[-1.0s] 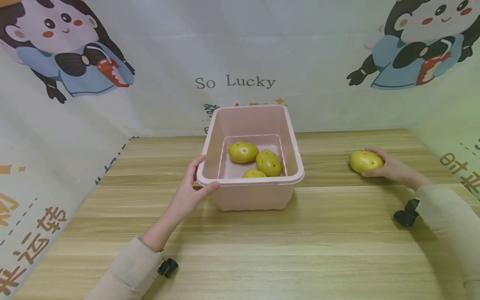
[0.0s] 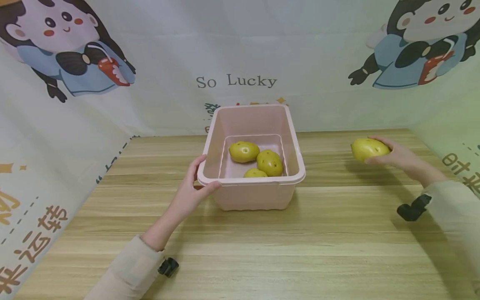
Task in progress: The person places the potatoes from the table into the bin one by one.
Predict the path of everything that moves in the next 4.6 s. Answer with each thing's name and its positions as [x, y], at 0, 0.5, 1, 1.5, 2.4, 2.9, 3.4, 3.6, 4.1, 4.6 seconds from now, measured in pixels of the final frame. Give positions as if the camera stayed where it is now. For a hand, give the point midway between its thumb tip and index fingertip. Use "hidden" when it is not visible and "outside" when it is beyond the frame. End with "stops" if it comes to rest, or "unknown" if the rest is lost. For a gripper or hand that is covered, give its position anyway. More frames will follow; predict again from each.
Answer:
yellow potato: [370, 150] [364, 140] [352, 124] [335, 114] [318, 108] [307, 106] [298, 104] [293, 103] [280, 103] hidden
right hand: [352, 147] [346, 138] [335, 123] [319, 115] [303, 108] [293, 106] [285, 104] [281, 104] [268, 104] unknown

